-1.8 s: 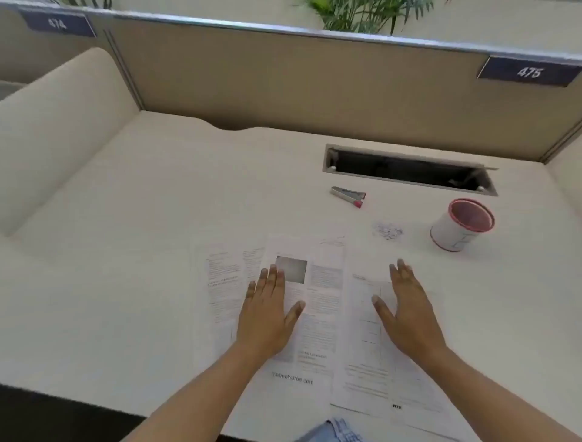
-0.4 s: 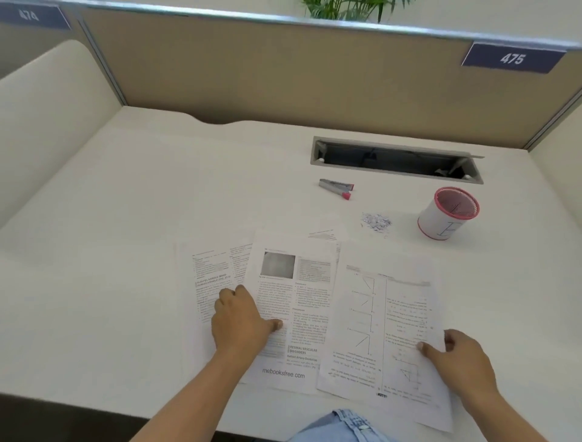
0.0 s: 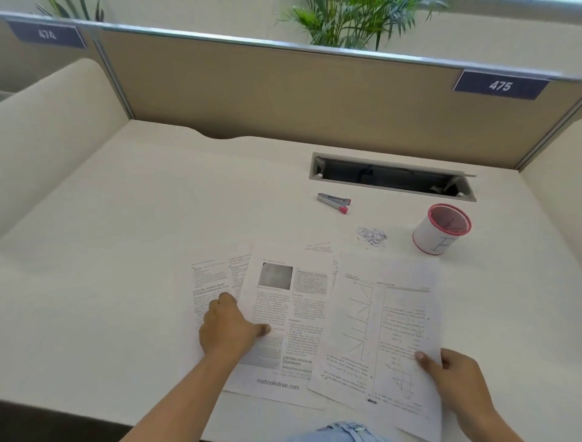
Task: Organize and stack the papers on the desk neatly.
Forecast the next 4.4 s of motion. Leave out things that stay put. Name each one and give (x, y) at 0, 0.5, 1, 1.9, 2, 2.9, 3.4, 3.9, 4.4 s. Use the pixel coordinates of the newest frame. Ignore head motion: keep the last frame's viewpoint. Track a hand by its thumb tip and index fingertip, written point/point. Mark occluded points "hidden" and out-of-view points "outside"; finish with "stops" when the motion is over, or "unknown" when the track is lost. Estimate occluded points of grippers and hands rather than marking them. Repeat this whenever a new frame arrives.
printed sheet with geometry diagrams: (381, 339) (379, 317) (354, 313) (363, 319) (371, 318) (370, 320) (372, 318) (385, 316) (404, 284)
printed sheet with one gray photo: (284, 326) (285, 306) (293, 265) hidden hidden hidden hidden hidden hidden
printed sheet with instrument illustration: (209, 292) (209, 292) (209, 292) (209, 292) (209, 292) (205, 299) (196, 268) (274, 263) (347, 302)
left hand: (273, 326)/(236, 306) (264, 294)/(275, 295) (304, 309)/(314, 308) (270, 301)/(261, 293) (242, 301)/(223, 291) (210, 314)/(169, 306) (157, 268)/(166, 268) (232, 271)/(243, 270) (283, 294)/(292, 292)
right hand: (417, 355)/(431, 378) (414, 333)/(405, 332) (381, 326)/(380, 317) (400, 335)/(395, 326) (403, 338)/(397, 329) (402, 337)/(398, 328) (401, 342)/(398, 336) (395, 332)/(389, 323) (381, 317)/(376, 311)

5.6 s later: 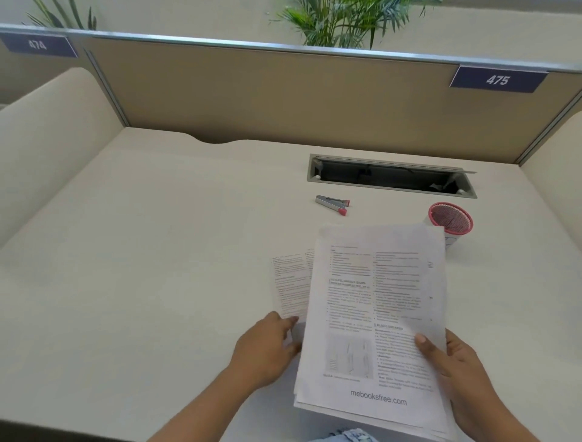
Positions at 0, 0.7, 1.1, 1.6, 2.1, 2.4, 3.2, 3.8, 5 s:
printed sheet with instrument illustration: (375, 324) (382, 323) (385, 326) (380, 323) (410, 275) (408, 269) hidden hidden hidden
printed sheet with two round images: (295, 296) (283, 304) (274, 298) (244, 247) (326, 284) (335, 303) (325, 299) (351, 257) (369, 239)
left hand: (303, 334)/(298, 314) (272, 316)/(234, 301) (246, 305)/(236, 303) (208, 260)/(218, 263) (283, 289)/(294, 290) (298, 305)/(306, 304) (295, 269)/(303, 266) (330, 233)/(324, 219) (333, 215)/(345, 204)
right hand: (415, 336)/(407, 324) (423, 341)/(415, 327) (425, 344)/(418, 332) (418, 338)/(411, 326) (392, 322)/(386, 312) (387, 312)/(377, 306) (363, 309)/(356, 300) (381, 258)/(383, 241) (390, 254)/(398, 222)

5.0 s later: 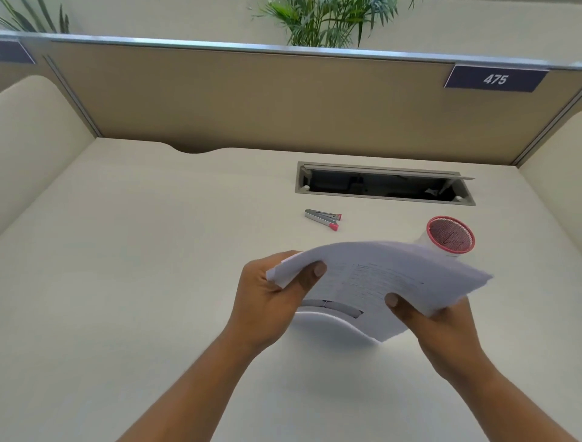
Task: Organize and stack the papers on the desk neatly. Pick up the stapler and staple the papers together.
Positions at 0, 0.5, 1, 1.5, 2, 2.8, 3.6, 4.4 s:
printed sheet with two round images: (364, 284) (366, 286) (368, 285) (361, 289) (306, 336) (303, 330) (300, 333) (298, 336)
small gray and pink stapler: (324, 219) (324, 219) (324, 219) (324, 219) (324, 219) (324, 216) (324, 233) (295, 250)
left hand: (320, 259)/(332, 250) (334, 271)/(326, 257) (332, 271)/(321, 253) (325, 264)/(328, 248) (290, 270)/(289, 279) (285, 279)/(275, 298) (284, 274)/(284, 282) (285, 273)/(285, 284)
right hand: (388, 299)/(397, 264) (389, 299)/(401, 268) (398, 293)/(400, 254) (401, 288)/(396, 261) (366, 294)/(377, 281) (330, 225)/(334, 214) (319, 212)/(311, 215) (287, 270)/(283, 247)

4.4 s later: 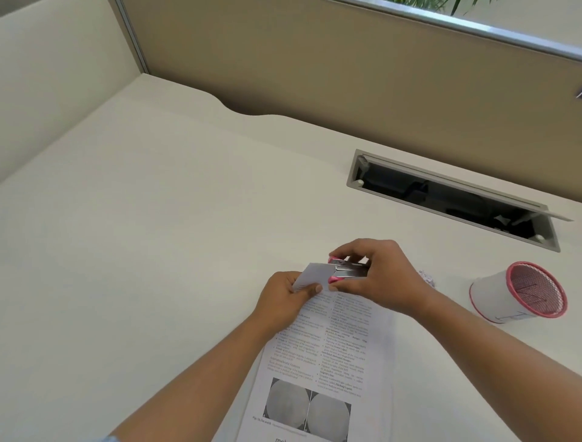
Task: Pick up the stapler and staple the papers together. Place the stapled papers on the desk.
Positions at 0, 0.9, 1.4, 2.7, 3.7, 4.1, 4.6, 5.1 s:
printed sheet with two round images: (323, 360) (321, 366) (323, 368) (332, 344) (343, 393) outside outside outside
small gray and pink stapler: (350, 270) (328, 269) (327, 270) (377, 220) (377, 225) stops
left hand: (322, 282)/(319, 294) (322, 281)/(320, 296) (319, 281)/(314, 301) (323, 281)/(321, 287) (328, 314)/(326, 300) (331, 398)/(359, 412) (343, 427)/outside outside
right hand: (330, 286)/(330, 256) (313, 282)/(308, 265) (311, 281)/(308, 268) (385, 232)/(392, 216) (406, 355)/(403, 348) outside outside outside

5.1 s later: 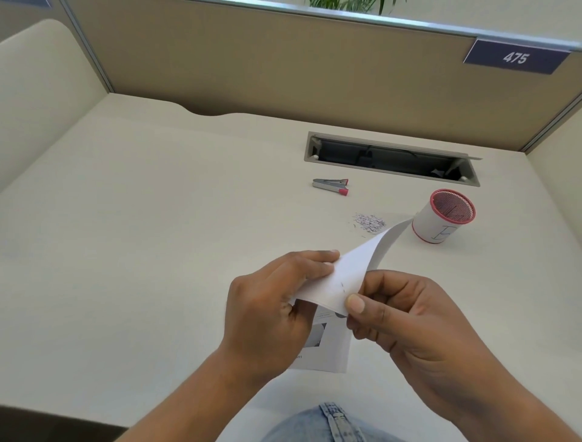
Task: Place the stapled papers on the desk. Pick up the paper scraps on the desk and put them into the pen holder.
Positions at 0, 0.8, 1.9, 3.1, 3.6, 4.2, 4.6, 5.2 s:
printed sheet with two round images: (332, 301) (338, 297) (335, 299) (260, 172) (255, 165) stops
left hand: (313, 277)/(328, 264) (323, 269)/(335, 264) (271, 204)/(295, 217) (218, 184)/(221, 180) (217, 174)/(214, 176) (246, 198)/(240, 190) (317, 257)/(301, 235) (318, 266)/(307, 238)
right hand: (357, 310)/(336, 307) (364, 301)/(347, 301) (380, 310)/(368, 297) (292, 188)/(290, 189) (281, 187)/(295, 177) (299, 213)/(303, 205) (354, 276)/(361, 254) (373, 258)/(379, 239)

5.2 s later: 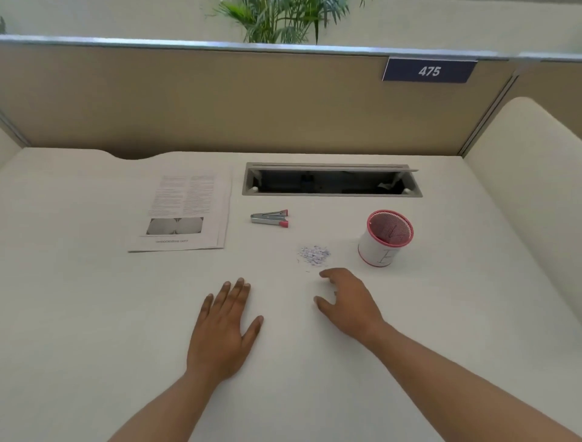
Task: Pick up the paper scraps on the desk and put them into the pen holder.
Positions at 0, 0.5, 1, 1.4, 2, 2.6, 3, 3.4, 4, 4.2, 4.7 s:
pinch of paper scraps: (314, 254) (314, 254) (306, 260) (310, 257) (354, 224) (386, 230) (389, 234) (386, 235) hidden hidden hidden
right hand: (317, 298)/(322, 273) (308, 263)/(307, 247) (318, 261)/(311, 264) (314, 259)/(313, 259) (353, 223)/(353, 221) (389, 226)/(389, 220) (397, 222)/(384, 220) (398, 226)/(382, 223) (403, 225)/(381, 223) (401, 225)/(385, 223) (390, 214)/(373, 216)

